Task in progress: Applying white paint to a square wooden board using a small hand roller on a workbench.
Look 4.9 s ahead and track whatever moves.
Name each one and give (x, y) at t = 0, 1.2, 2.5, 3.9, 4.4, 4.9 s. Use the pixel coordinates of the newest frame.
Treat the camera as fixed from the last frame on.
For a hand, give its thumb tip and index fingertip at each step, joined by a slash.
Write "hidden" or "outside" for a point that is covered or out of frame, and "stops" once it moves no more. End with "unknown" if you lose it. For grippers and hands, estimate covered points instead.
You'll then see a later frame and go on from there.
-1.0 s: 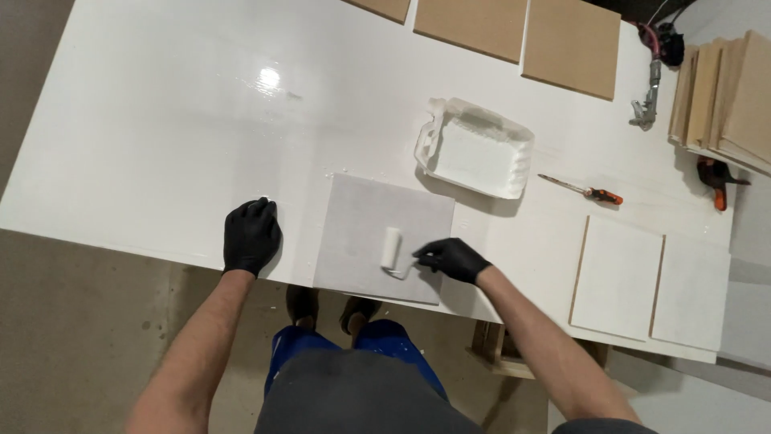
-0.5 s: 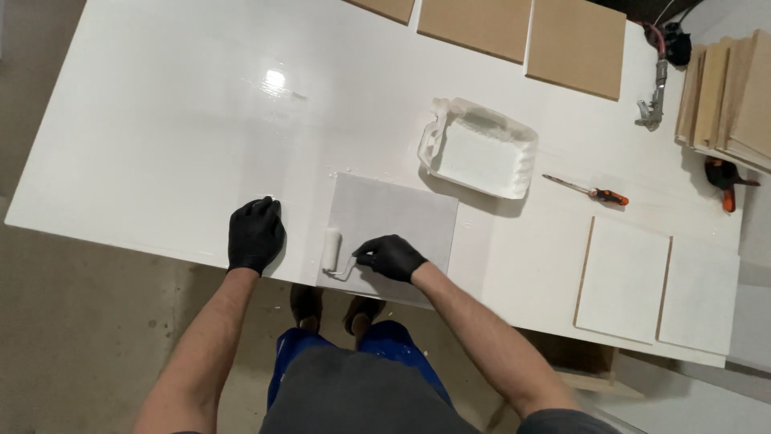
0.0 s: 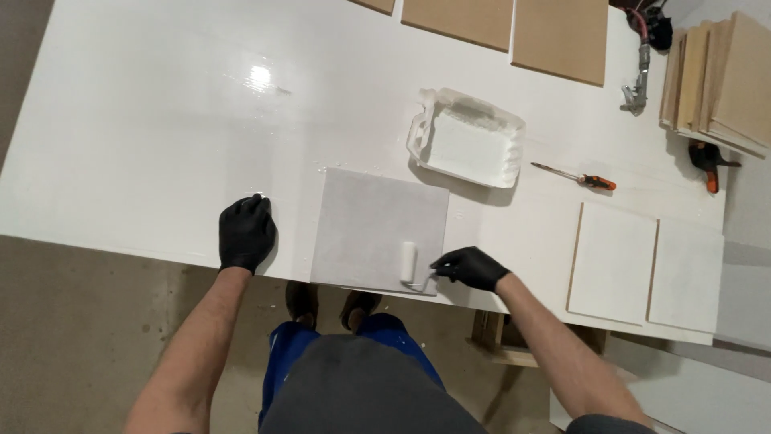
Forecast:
small white paint roller with black handle: (416, 271) (429, 297) (447, 294) (442, 265) (439, 293) (435, 308)
right hand: (432, 275)/(431, 271) (442, 297)/(441, 298) (471, 299)/(461, 294) (438, 282)/(437, 278) (444, 321)/(442, 309) (458, 324)/(454, 309)

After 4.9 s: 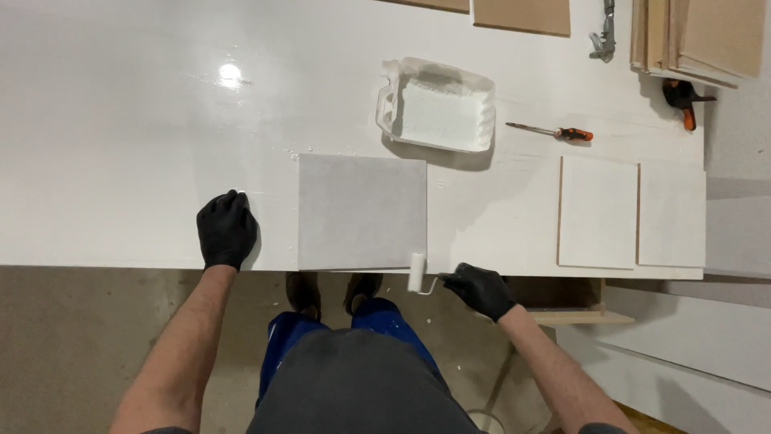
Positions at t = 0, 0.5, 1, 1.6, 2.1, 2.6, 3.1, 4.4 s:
small white paint roller with black handle: (425, 278) (390, 276) (410, 271) (459, 228) (465, 193) stops
left hand: (243, 211)/(241, 200) (241, 209)/(241, 199) (241, 209)/(241, 198) (244, 209)/(243, 198) (263, 224)/(257, 213) (295, 215)/(289, 211) (290, 208)/(290, 207) (280, 210)/(291, 192)
right hand: (449, 290)/(443, 276) (409, 281)/(411, 274) (430, 280)/(431, 269) (471, 245)/(471, 234) (479, 196)/(475, 190) (428, 219)/(428, 208) (432, 209)/(427, 205) (455, 189)/(456, 164)

